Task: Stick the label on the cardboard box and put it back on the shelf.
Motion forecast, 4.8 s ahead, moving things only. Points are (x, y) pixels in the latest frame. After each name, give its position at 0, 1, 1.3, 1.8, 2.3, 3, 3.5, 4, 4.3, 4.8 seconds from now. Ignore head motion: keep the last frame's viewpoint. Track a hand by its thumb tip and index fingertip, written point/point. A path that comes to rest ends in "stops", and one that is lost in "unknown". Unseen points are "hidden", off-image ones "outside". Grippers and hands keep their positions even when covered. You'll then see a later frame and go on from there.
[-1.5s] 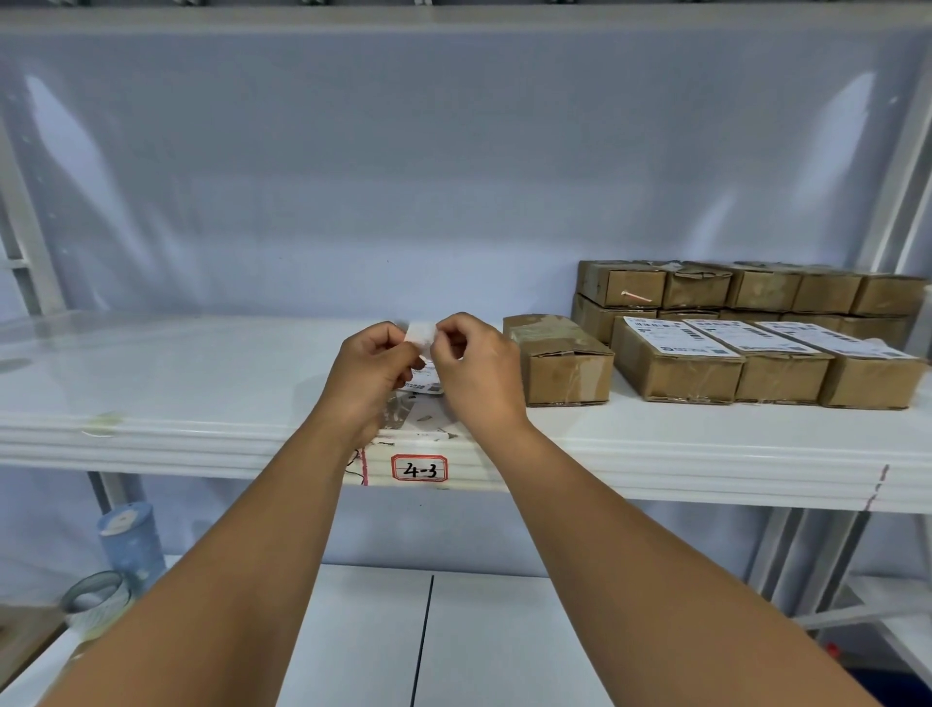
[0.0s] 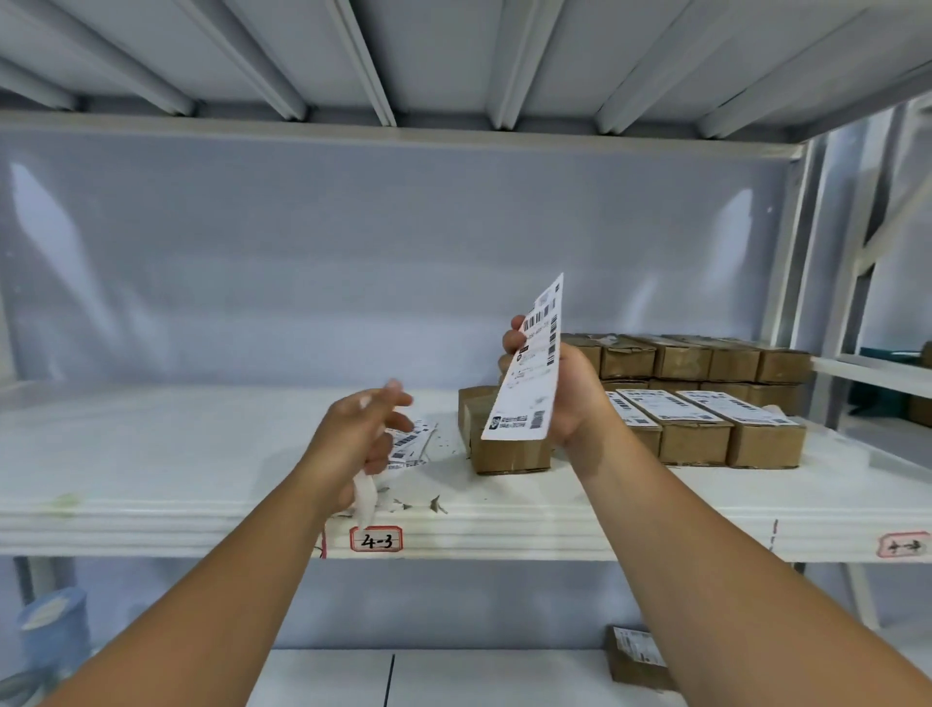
white shipping label: (530, 364) (506, 355) (505, 365) (505, 371) (506, 378) (504, 381) (506, 381) (505, 388) stops
white label backing paper: (364, 499) (468, 440) (446, 459) (463, 471) (461, 473) (460, 475) stops
left hand: (398, 382)/(410, 402) (477, 366)/(483, 372) (467, 377)/(484, 385) (478, 388)/(466, 361) (482, 391)/(477, 377) (486, 396)/(480, 385) (490, 399)/(483, 386) (488, 403)/(487, 391) (481, 402)/(484, 391) (481, 403)/(496, 398)
right hand: (517, 338)/(515, 328) (531, 370)/(543, 343) (530, 381)/(523, 370) (532, 385)/(523, 378) (536, 389)/(524, 381) (532, 395)/(521, 384) (525, 399)/(518, 385) (525, 400)/(516, 395) stops

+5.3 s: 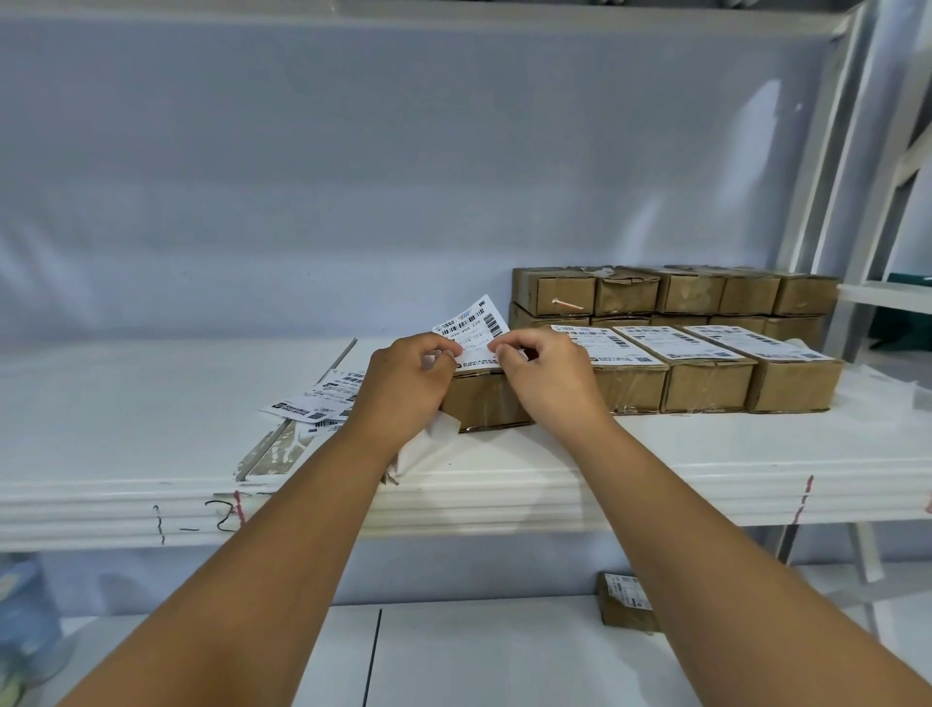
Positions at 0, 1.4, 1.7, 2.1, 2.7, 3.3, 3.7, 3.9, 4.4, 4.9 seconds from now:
white shipping label: (475, 334) (469, 346) (469, 348) (468, 356) (468, 360) (465, 358) (454, 356) (476, 347) (503, 346) (524, 344)
small cardboard box: (484, 391) (484, 391) (484, 391) (472, 397) (473, 398) (470, 396) (458, 392) (475, 381) (504, 378) (527, 377)
white label backing paper: (427, 443) (424, 442) (424, 442) (401, 439) (402, 443) (404, 441) (403, 436) (421, 437) (417, 443) (429, 437)
left hand: (445, 350)/(467, 350) (427, 350)/(454, 343) (428, 349)/(455, 342) (411, 340)/(440, 347) (434, 350)/(448, 338) (424, 346)/(416, 346) (405, 342)/(414, 356) (443, 349)/(451, 362) (486, 381)/(479, 341) (500, 391)/(493, 339)
right hand: (503, 341)/(488, 341) (505, 342)/(489, 336) (509, 340)/(493, 346) (507, 314)/(493, 351) (497, 354)/(476, 340) (502, 323)/(488, 364) (446, 390)/(470, 342) (482, 382)/(495, 344) (578, 346)/(565, 343) (610, 365)/(580, 348)

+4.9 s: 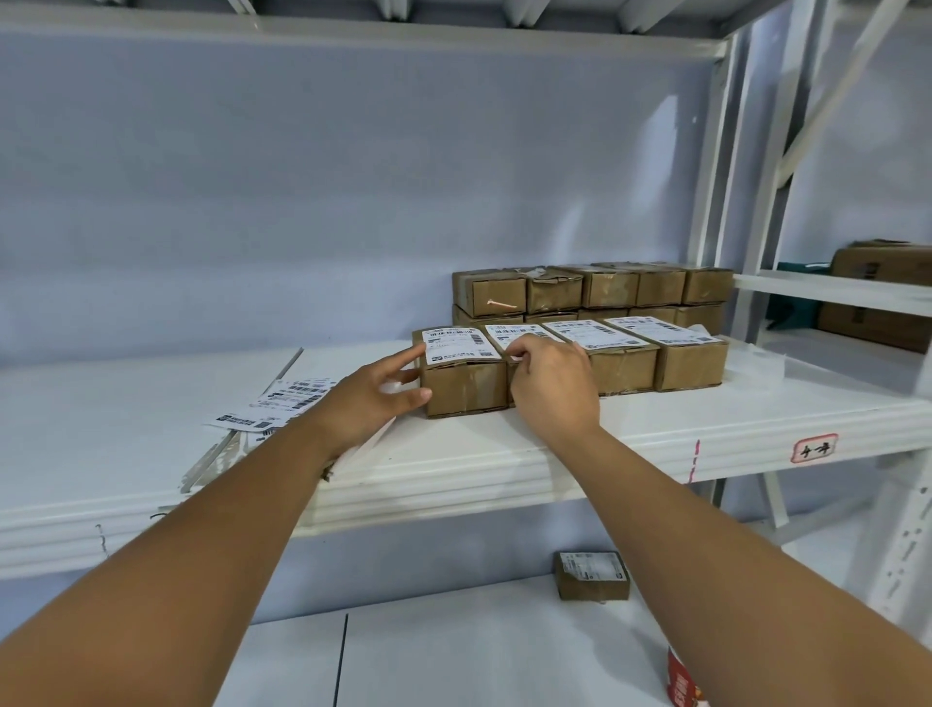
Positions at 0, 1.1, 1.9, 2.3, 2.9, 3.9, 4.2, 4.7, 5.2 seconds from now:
white label backing paper: (371, 436) (547, 368) (734, 310) (752, 308) (731, 345) (755, 355) stops
left hand: (436, 388)/(429, 341) (540, 308)/(505, 267) (640, 289)/(628, 270) (682, 372)/(699, 338) (671, 369)/(683, 342) (348, 387)/(378, 353) (376, 371)/(385, 360) (377, 369)/(387, 352) (379, 369)/(387, 351)
right hand: (534, 359)/(508, 345) (539, 362)/(539, 335) (793, 337)/(773, 320) (799, 323)/(786, 310) (754, 332)/(747, 327) (502, 300)/(499, 281) (463, 304)/(492, 273) (465, 301)/(497, 272) (468, 297)/(497, 272)

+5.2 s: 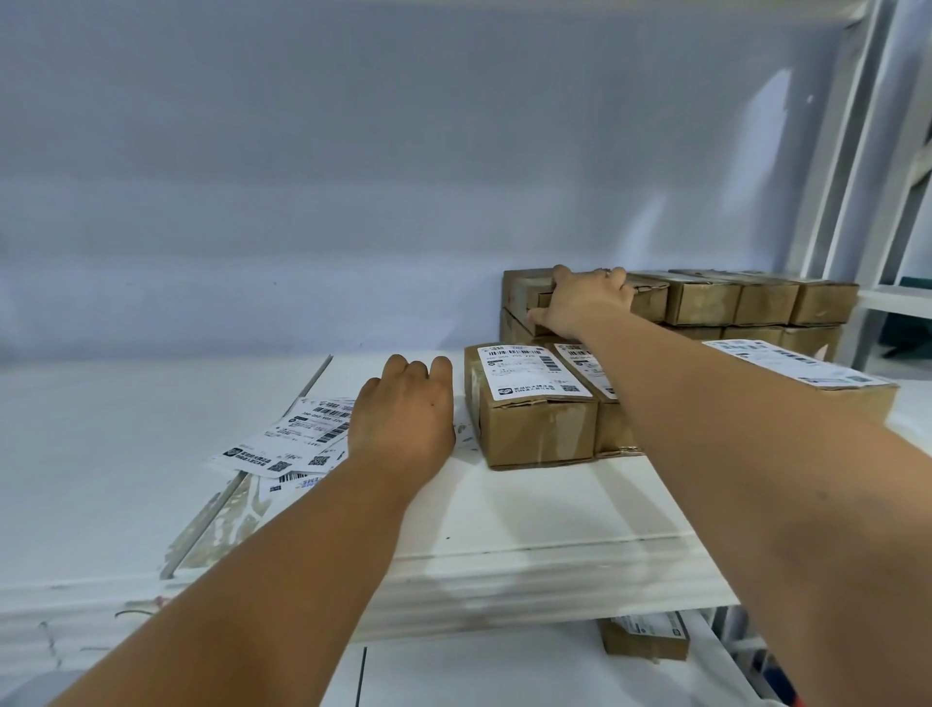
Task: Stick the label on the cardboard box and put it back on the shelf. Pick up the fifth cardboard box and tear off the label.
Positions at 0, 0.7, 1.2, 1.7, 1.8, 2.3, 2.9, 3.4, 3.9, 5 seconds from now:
small cardboard box with a pale streak: (539, 296) (527, 235) (409, 295) (384, 369) (369, 372) (355, 377) (347, 355) (345, 418) (340, 421) (314, 474)
white shipping label: hidden hidden hidden hidden hidden hidden hidden (245, 437) (249, 435) (431, 459)
pile of shipping labels: (297, 442) (297, 442) (297, 442) (297, 442) (297, 442) (322, 414) (219, 391) (201, 473) (176, 509) (176, 509)
left hand: (426, 395)/(436, 372) (421, 394)/(428, 365) (387, 439)/(363, 398) (359, 444)/(283, 417) (365, 443)/(297, 411) (281, 425)/(287, 413) (155, 404)/(184, 387) (282, 467)/(241, 453) (209, 433)/(195, 476) (307, 373)/(309, 352)
right hand: (531, 307)/(565, 277) (511, 245)/(543, 214) (378, 349)/(432, 271) (338, 414)/(404, 337) (325, 413)/(388, 341) (326, 405)/(383, 351) (327, 393)/(405, 321) (315, 435)/(377, 374) (317, 440)/(379, 372) (467, 416)/(436, 422)

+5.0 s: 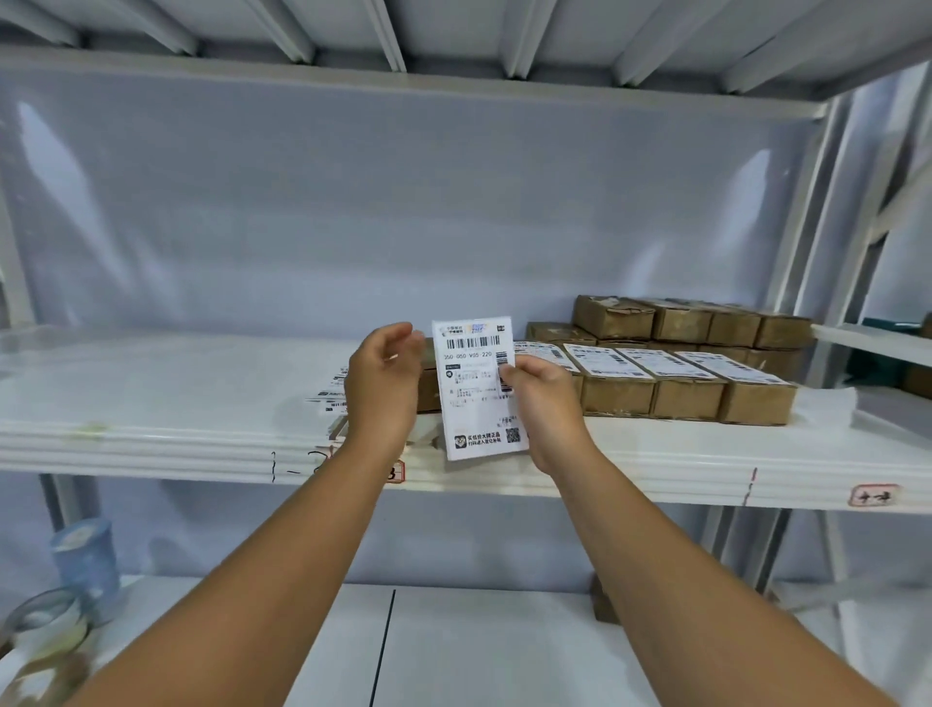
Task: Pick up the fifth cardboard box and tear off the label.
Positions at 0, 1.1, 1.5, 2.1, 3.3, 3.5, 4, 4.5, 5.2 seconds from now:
white shipping label: (479, 388) (558, 401) (560, 378) (556, 390) (541, 382) (551, 393) (545, 362) (592, 351) (588, 333)
white label backing paper: hidden hidden hidden hidden (565, 377) (555, 373) (510, 361) (480, 350) (551, 438)
left hand: (422, 334)/(423, 324) (503, 346)/(521, 353) (516, 361)/(542, 365) (506, 357)/(523, 365) (520, 371)/(534, 375) (499, 369)/(508, 375) (461, 362)/(464, 353) (415, 366)/(427, 347) (559, 358)/(545, 332)
right hand: (500, 368)/(484, 366) (571, 341)/(568, 318) (568, 340)/(567, 318) (561, 342)/(555, 337) (537, 350)/(535, 348) (557, 348)/(547, 343) (606, 356)/(595, 345) (665, 359)/(662, 340) (634, 299)/(631, 288)

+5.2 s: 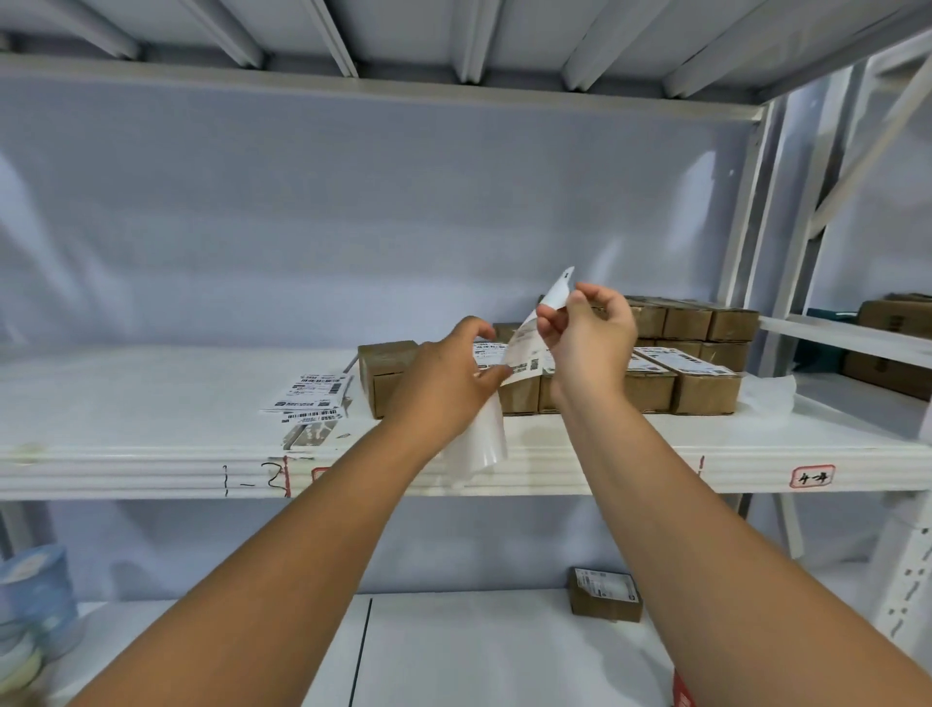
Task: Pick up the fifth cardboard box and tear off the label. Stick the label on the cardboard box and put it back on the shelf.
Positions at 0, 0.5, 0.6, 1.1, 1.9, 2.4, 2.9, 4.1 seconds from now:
white shipping label: (537, 332) (488, 272) (477, 276) (528, 308) (665, 347) (657, 359) (549, 330) (419, 304)
white label backing paper: (476, 437) (485, 370) (476, 377) (640, 342) (745, 379) (740, 373) stops
left hand: (508, 358)/(495, 333) (456, 291)/(462, 298) (445, 292)/(454, 301) (507, 324)/(513, 332) (625, 348)/(633, 359) (620, 359)/(625, 369) (516, 326)/(529, 333) (386, 345)/(380, 333)
right hand: (579, 298)/(576, 288) (496, 289)/(501, 290) (460, 331)/(477, 311) (665, 325)/(657, 318) (750, 400)/(747, 392) (766, 345)/(743, 342) (565, 320)/(555, 316) (437, 325)/(434, 298)

